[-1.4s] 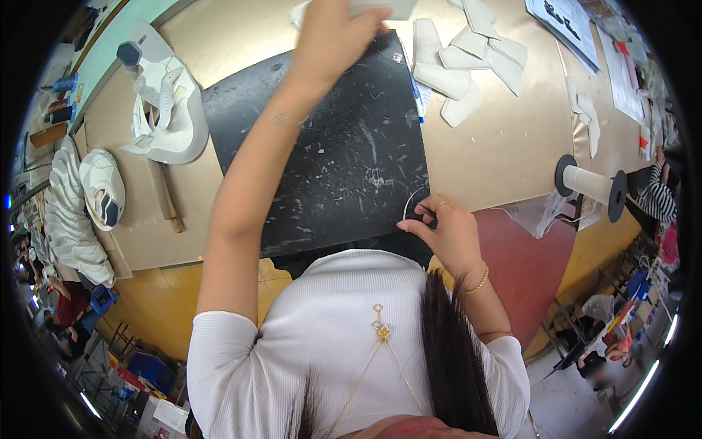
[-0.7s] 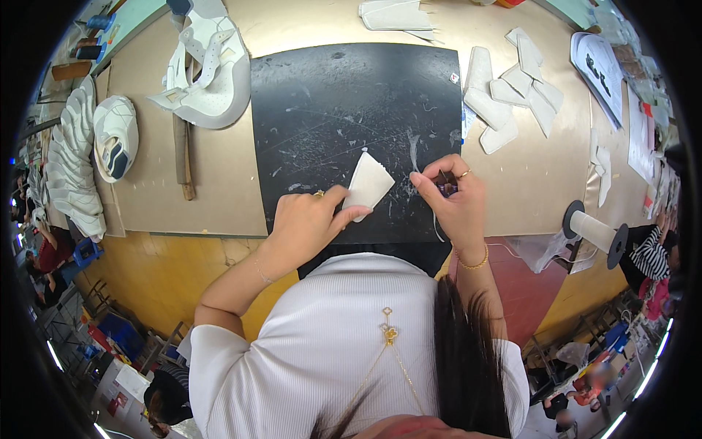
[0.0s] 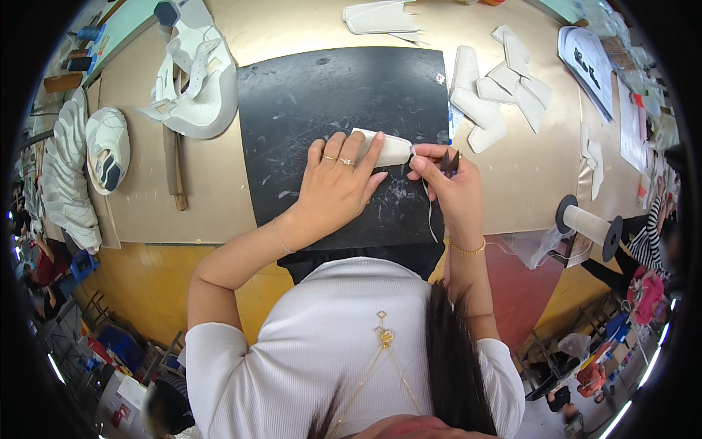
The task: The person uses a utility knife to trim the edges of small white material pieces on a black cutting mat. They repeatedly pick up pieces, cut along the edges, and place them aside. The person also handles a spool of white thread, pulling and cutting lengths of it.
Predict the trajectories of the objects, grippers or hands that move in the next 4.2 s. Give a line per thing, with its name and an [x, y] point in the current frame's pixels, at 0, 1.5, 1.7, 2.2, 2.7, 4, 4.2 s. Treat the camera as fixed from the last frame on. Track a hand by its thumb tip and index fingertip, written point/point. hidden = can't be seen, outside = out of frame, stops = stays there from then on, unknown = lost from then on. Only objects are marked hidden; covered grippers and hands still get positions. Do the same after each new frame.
white tapered material piece: [382, 148] [379, 154] [380, 153] [382, 153] [382, 153] [392, 179] [388, 177]
black thread snips: [449, 165] [394, 130] [421, 134] [438, 142] [433, 142] [430, 148] [428, 163]
thin white tape strand: [427, 198] [426, 195] [379, 138] [395, 141] [398, 142] [408, 147] [405, 147]
left hand: [372, 177]/[379, 141] [356, 175]/[364, 153] [356, 175]/[364, 152] [362, 176]/[370, 138] [370, 178]/[383, 138] [380, 180]/[399, 164] [380, 180]/[394, 159]
right hand: [414, 154]/[413, 151] [375, 135]/[391, 140] [397, 139]/[416, 148] [413, 144]/[435, 154] [413, 145]/[431, 151] [416, 147]/[419, 142] [417, 164]/[414, 153]

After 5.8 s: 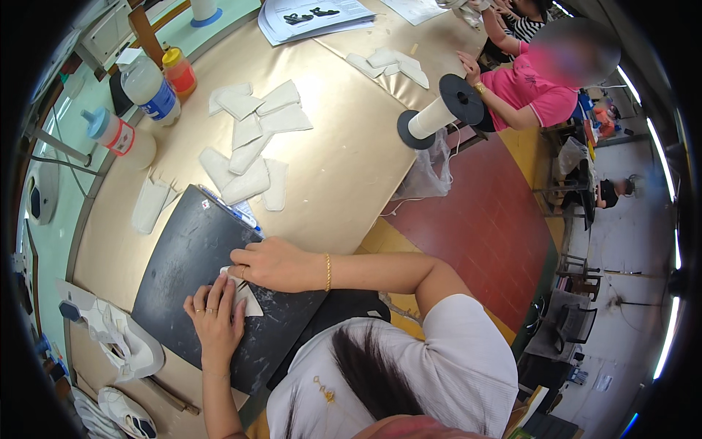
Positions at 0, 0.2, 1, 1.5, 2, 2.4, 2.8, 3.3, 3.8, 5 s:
black thread snips: [241, 284] [243, 284] [247, 278] hidden hidden hidden hidden hidden [266, 254] hidden
thin white tape strand: [225, 270] [224, 270] [228, 268] [234, 263] [236, 261] [234, 262] [232, 262] [231, 263] [242, 262] [241, 276]
left hand: [238, 302]/[229, 282] [238, 301]/[229, 281] [243, 300]/[232, 280] [253, 297]/[238, 279] [255, 295]/[240, 280] [253, 295]/[238, 281] [255, 295]/[242, 283] [247, 297]/[236, 290] [244, 296]/[233, 280] [244, 302]/[237, 285]
right hand: [248, 277]/[235, 272] [249, 275]/[237, 269] [254, 275]/[242, 267] [268, 262]/[240, 264] [272, 257]/[240, 262] [269, 259]/[240, 262] [266, 263]/[239, 261] [267, 263]/[240, 262] [255, 263]/[255, 254] [263, 289]/[247, 278]

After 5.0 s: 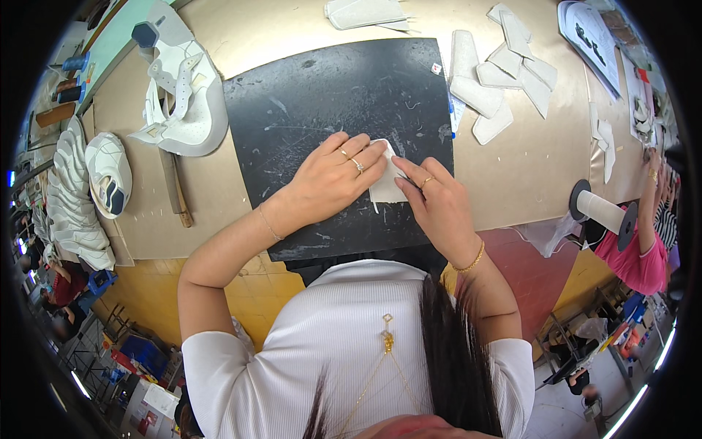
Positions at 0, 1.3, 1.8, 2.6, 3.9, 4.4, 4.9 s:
black thread snips: hidden [446, 213] [434, 183] [428, 202] hidden hidden hidden
thin white tape strand: [392, 153] [416, 191] [416, 211] [398, 164] [400, 174] [413, 197] [413, 199]
left hand: [365, 174]/[380, 156] [365, 173]/[386, 148] [364, 174]/[387, 148] [367, 174]/[386, 150] [372, 179]/[384, 145] [377, 192]/[399, 169] [377, 206]/[404, 186]
right hand: [399, 183]/[396, 160] [423, 211]/[420, 194] [408, 185]/[418, 171] [412, 192]/[403, 171] [411, 196]/[400, 175] [421, 227]/[416, 203] [420, 229]/[413, 204]

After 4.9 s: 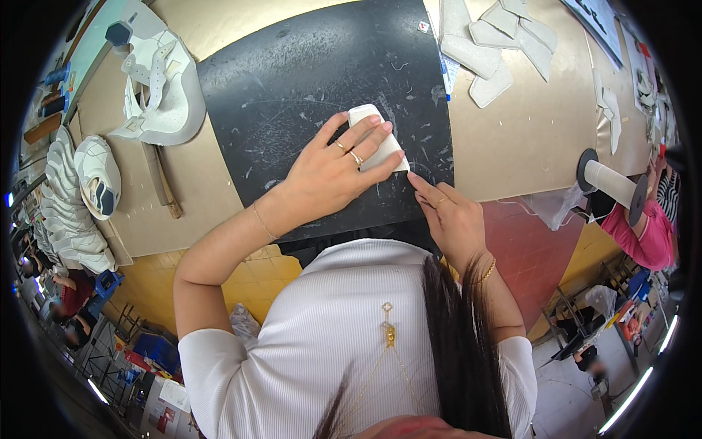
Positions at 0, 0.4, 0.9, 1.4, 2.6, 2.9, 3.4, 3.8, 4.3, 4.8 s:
white tapered material piece: [378, 139] [376, 138] [371, 153] [368, 159] outside stops
black thread snips: hidden hidden [431, 184] [421, 174] hidden hidden hidden hidden [602, 105] [609, 85]
thin white tape strand: [409, 169] [425, 186] [410, 170] [406, 165] [475, 188] stops
bunch of white material pieces: hidden hidden hidden hidden [603, 88] [603, 88] [603, 88] [603, 88] [587, 76] [428, 38]
small stack of white material pieces: [612, 113] [612, 113] [612, 113] [612, 113] [612, 113] [615, 131] [594, 89] [594, 92] [590, 93] [603, 70]
left hand: [370, 179]/[397, 155] [377, 178]/[400, 155] [362, 162]/[357, 126] [359, 168]/[353, 137] [440, 25]/outside [457, 61]/[473, 33] [519, 71]/[532, 47] [579, 82]/[584, 50] [588, 65]/[581, 60] [413, 8]/[419, 11]
right hand: [418, 201]/[410, 175] [433, 191]/[439, 161] [429, 192]/[432, 172] [419, 180]/[423, 168] [526, 131]/[524, 135] [601, 86]/[602, 84] [597, 88]/[602, 85] [594, 92]/[600, 111] [590, 92]/[599, 105] [596, 54]/[596, 59]

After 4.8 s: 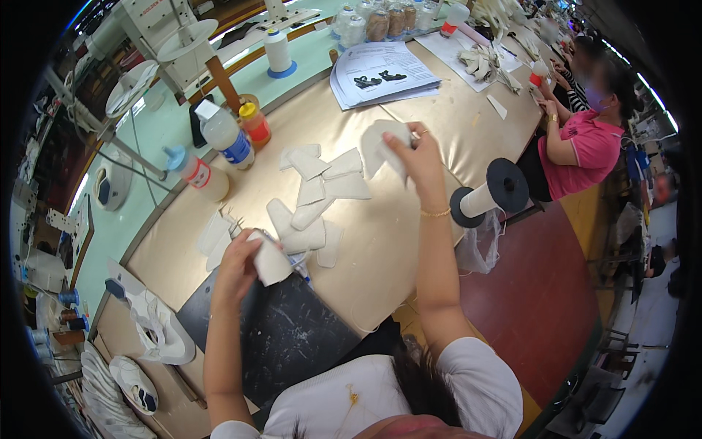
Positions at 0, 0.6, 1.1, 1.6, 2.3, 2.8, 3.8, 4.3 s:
black thread snips: [415, 138] [366, 219] [324, 287] [273, 321] [292, 282] [246, 321] [326, 169] [330, 134]
bunch of white material pieces: [269, 258] [242, 323] [236, 324] [239, 350] [209, 354] [220, 352] [254, 301] [218, 309]
small stack of white material pieces: [385, 149] [293, 306] [279, 309] [213, 321] [213, 321] [213, 321] hidden hidden
white pattern pieces: [304, 161] [304, 161] [304, 161] [304, 161] [304, 161] [304, 161] [304, 157] [316, 148]
left hand: [258, 237]/[265, 232] [225, 320]/[210, 302] [237, 325]/[223, 303] [248, 355]/[231, 324] [201, 347]/[197, 331] [216, 344]/[211, 324] [302, 279]/[276, 259] [241, 329]/[256, 310]
right hand: [382, 134]/[393, 131] [294, 293]/[309, 278] [298, 302]/[303, 270] [261, 345]/[249, 318] [283, 304]/[270, 295] [237, 341]/[226, 323] [310, 174]/[315, 168] [315, 157]/[330, 139]

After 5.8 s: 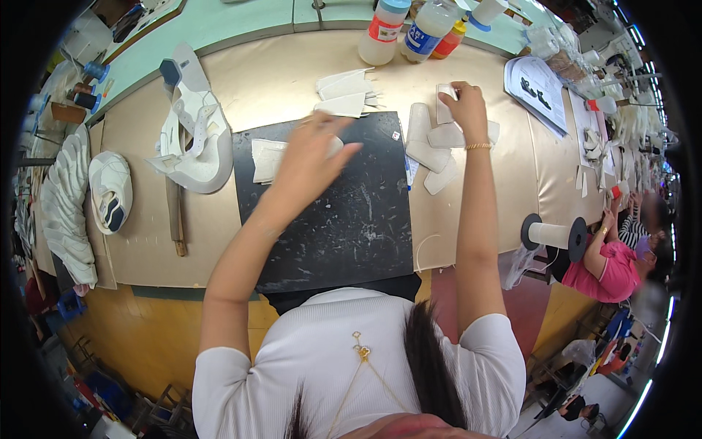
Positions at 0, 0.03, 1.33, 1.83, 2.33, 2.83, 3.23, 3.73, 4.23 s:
black thread snips: [457, 93] [462, 92] [391, 156] [442, 137] [444, 132] [528, 132] [495, 168] [430, 159] hidden
bunch of white material pieces: [274, 160] [274, 160] [274, 160] [289, 158] [281, 155] stops
white pattern pieces: [444, 106] [447, 106] [340, 166] [312, 159] [291, 157] [291, 157] hidden hidden hidden
few white material pieces: [431, 162] [431, 162] [431, 162] [431, 162] [439, 157] [445, 139] [343, 128] [300, 148] [311, 149]
white tapered material pieces: [455, 135] [455, 135] [455, 135] [455, 135] [481, 131] [499, 129] [460, 140] [357, 180] [339, 231]
left hand: [354, 146]/[347, 119] [374, 145]/[368, 118] [311, 137]/[314, 123] [310, 182]/[306, 142] [419, 164]/[417, 142] [433, 135]/[436, 120] [325, 110]/[321, 82] [322, 135]/[326, 116] [365, 187]/[362, 187]
right hand: [434, 96]/[448, 88] [441, 94]/[455, 88] [356, 151]/[364, 135] [442, 142]/[427, 130] [447, 137]/[444, 132] [510, 116]/[517, 113] [488, 119]/[485, 114] [398, 143]/[395, 134] [415, 179]/[413, 163]

